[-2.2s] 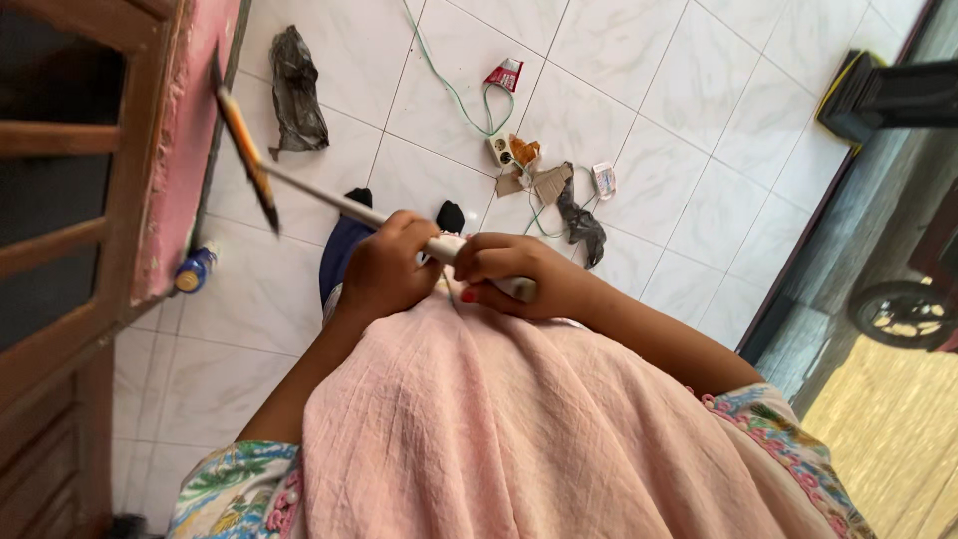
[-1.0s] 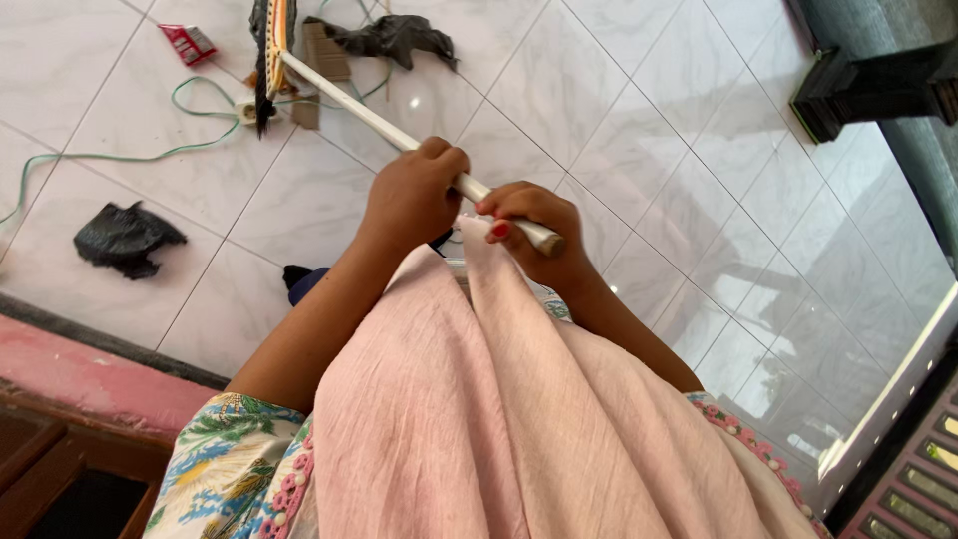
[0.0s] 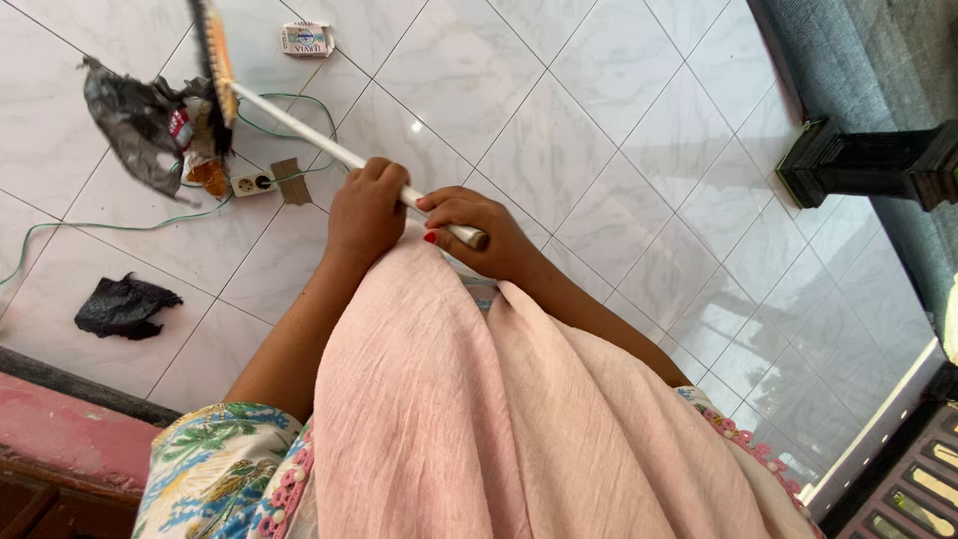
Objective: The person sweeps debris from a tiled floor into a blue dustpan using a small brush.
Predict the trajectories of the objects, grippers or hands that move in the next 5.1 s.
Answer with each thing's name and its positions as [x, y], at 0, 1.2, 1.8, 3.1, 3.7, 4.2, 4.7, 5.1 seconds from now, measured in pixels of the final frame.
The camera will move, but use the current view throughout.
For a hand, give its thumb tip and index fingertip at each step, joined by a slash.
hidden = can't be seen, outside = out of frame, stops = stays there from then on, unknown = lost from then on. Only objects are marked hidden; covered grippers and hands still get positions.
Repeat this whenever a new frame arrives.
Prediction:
broom with white handle and black bristles: [307, 135] [369, 342] [315, 332] [199, 392] [593, 466] [689, 477] outside outside
long torn grey plastic bag: [138, 127] [329, 382] hidden [278, 390] stops
grey-black plastic bag: hidden hidden hidden hidden [583, 438] [583, 438] [583, 438] outside
red snack wrapper: [180, 124] hidden hidden [94, 151] stops
orange wrapper: [207, 174] [145, 155] stops
left hand: [400, 196]/[402, 184] [417, 217]/[398, 220] [392, 300]/[384, 301] [262, 313]/[243, 322] [543, 413]/[539, 424] [627, 445]/[629, 458] [666, 514]/[667, 516] [647, 515]/[646, 522]
right hand: [427, 237]/[428, 230] [456, 203]/[452, 203] [466, 315]/[460, 318] [329, 323]/[313, 324] [595, 447]/[582, 451] [679, 484]/[672, 490] outside outside

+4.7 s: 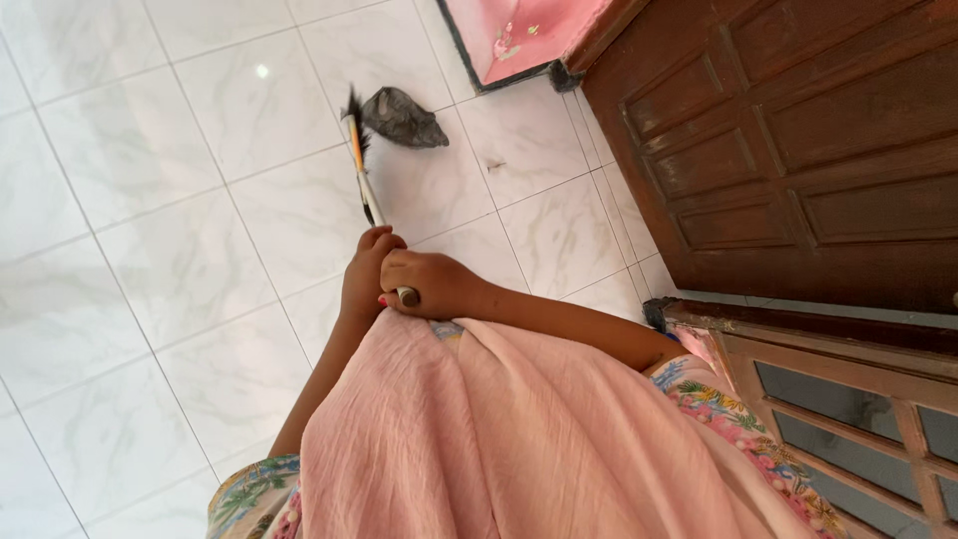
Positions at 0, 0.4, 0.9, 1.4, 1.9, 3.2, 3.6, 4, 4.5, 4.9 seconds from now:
broom with white handle and black bristles: [370, 198] [389, 114] [558, 212] [663, 373] [728, 457] outside outside outside outside outside
crumpled black plastic bag: [661, 435] [661, 435] [661, 435] [661, 435] [661, 435] [661, 435] [661, 435] outside outside outside
long torn grey plastic bag: [627, 378] [627, 378] [627, 378] [683, 378] [731, 444] hidden hidden outside outside outside
grey-black plastic bag: [401, 118] [418, 76] [588, 187] [701, 370] [761, 449] hidden hidden outside outside [602, 535]
left hand: [407, 265]/[404, 250] [412, 187]/[418, 169] [528, 265]/[536, 258] [608, 405]/[615, 398] [680, 481]/[682, 483] outside outside outside outside outside
right hand: [385, 302]/[397, 292] [408, 184]/[412, 176] [532, 262]/[536, 259] [613, 412]/[617, 411] [690, 488]/[694, 480] outside outside outside outside outside

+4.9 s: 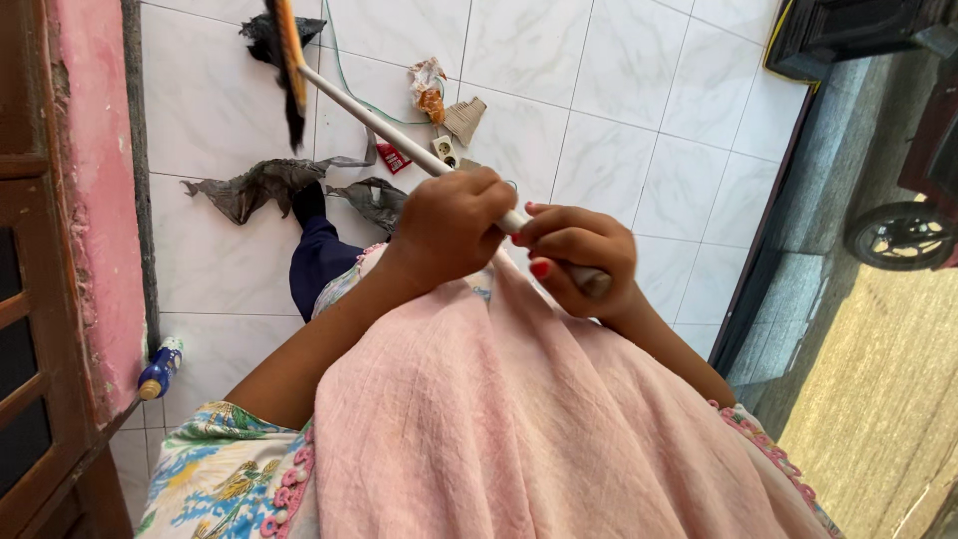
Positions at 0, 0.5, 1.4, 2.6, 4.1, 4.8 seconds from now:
broom with white handle and black bristles: [382, 129] [480, 146] [528, 159] [249, 501] [271, 111] [372, 129]
left hand: [503, 216]/[499, 206] [515, 213]/[529, 204] [506, 224]/[516, 218] [344, 410]/[326, 401] [368, 178]/[356, 171] [466, 136]/[454, 132]
right hand: [526, 260]/[529, 256] [520, 206]/[526, 207] [501, 226]/[506, 223] [350, 434]/[345, 445] [384, 246]/[376, 236] [482, 160]/[482, 150]

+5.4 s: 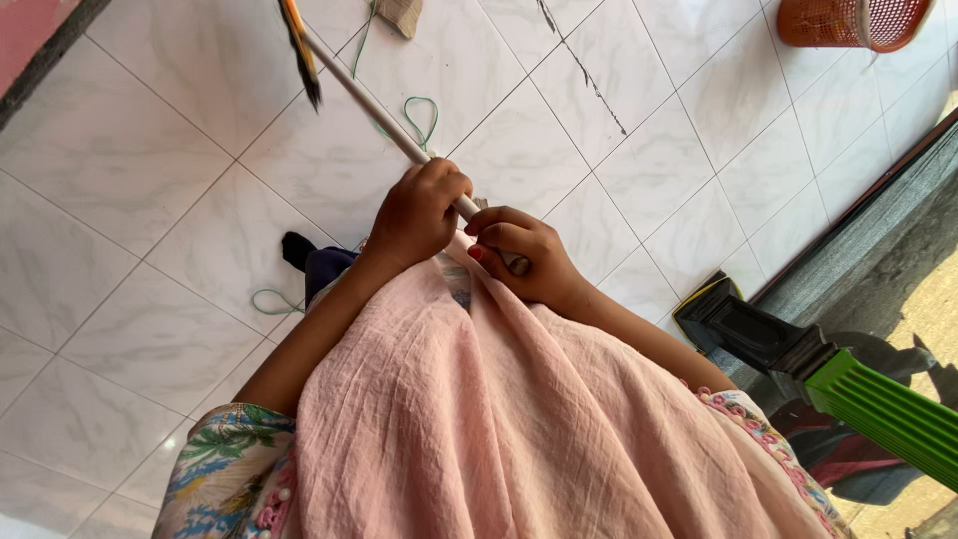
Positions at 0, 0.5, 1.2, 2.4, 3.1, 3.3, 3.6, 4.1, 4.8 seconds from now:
broom with white handle and black bristles: [374, 112] [487, 79] outside outside outside outside outside outside outside
grey-black plastic bag: [281, 204] [281, 204] [281, 204] [281, 204] [281, 204] [281, 204] outside outside outside
red snack wrapper: [292, 148] [292, 148] [292, 148] [292, 148] [292, 148] [292, 148] outside outside outside
left hand: [456, 203]/[462, 194] [508, 187]/[511, 181] [493, 1]/outside outside outside outside outside outside outside
right hand: [474, 253]/[480, 246] [494, 243]/[504, 237] outside outside outside outside outside outside outside

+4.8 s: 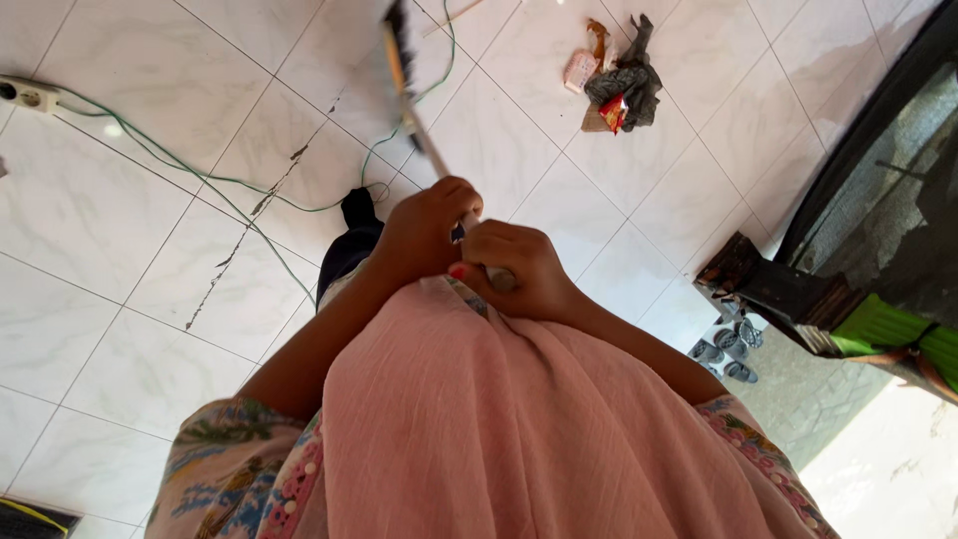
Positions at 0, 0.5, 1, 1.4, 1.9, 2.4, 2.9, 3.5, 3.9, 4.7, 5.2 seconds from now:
broom with white handle and black bristles: [424, 142] [440, 139] [724, 84] outside outside [740, 35] [935, 106] [837, 123] outside outside outside
grey-black plastic bag: [626, 87] [626, 87] [626, 87] [626, 87] [626, 87] [626, 87] [626, 87] [626, 87] outside outside outside
red snack wrapper: [612, 111] [612, 111] [612, 111] [612, 111] [612, 111] [612, 111] [612, 111] [612, 111] outside outside outside
orange wrapper: [597, 39] [597, 39] [597, 39] [597, 39] [597, 39] [597, 39] [597, 39] [597, 39] outside outside outside
larger brown cardboard scrap: [596, 120] [596, 120] [596, 120] [596, 120] [596, 120] [596, 120] [596, 120] [596, 120] outside outside outside
left hand: [470, 229]/[462, 217] [472, 208]/[476, 193] [664, 183]/[665, 176] [626, 67]/[625, 54] [720, 56]/[728, 44] [704, 126]/[703, 115] [862, 205]/[869, 201] [788, 170]/[777, 159] [851, 3]/outside outside outside
right hand: [455, 264]/[478, 260] [490, 217]/[495, 211] [653, 202]/[673, 200] [651, 60]/[654, 61] [727, 35]/[746, 36] [734, 110]/[743, 116] [934, 232]/[913, 230] [842, 131]/[842, 140] outside outside outside

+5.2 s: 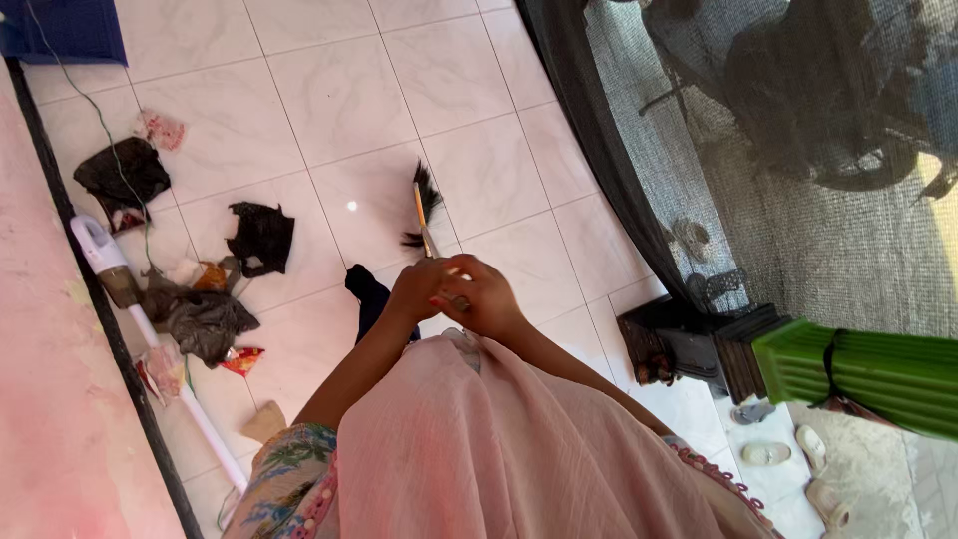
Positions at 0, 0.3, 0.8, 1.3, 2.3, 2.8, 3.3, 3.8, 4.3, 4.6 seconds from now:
broom with white handle and black bristles: [430, 243] [310, 180] [257, 6] outside outside outside outside outside outside outside
blue dustpan with long white handle: [63, 30] [63, 30] [63, 30] [63, 30] [63, 30] [63, 30] [63, 30] [54, 21] outside outside
pink and white plastic wrapper: [160, 130] [160, 130] [160, 130] [160, 130] [160, 130] [160, 130] outside outside outside outside
left hand: [458, 288]/[461, 268] [356, 212]/[355, 198] [384, 57]/[379, 57] outside outside outside outside outside outside outside
right hand: [434, 302]/[443, 292] [335, 210]/[343, 198] [417, 14]/[410, 17] outside outside outside outside outside outside outside

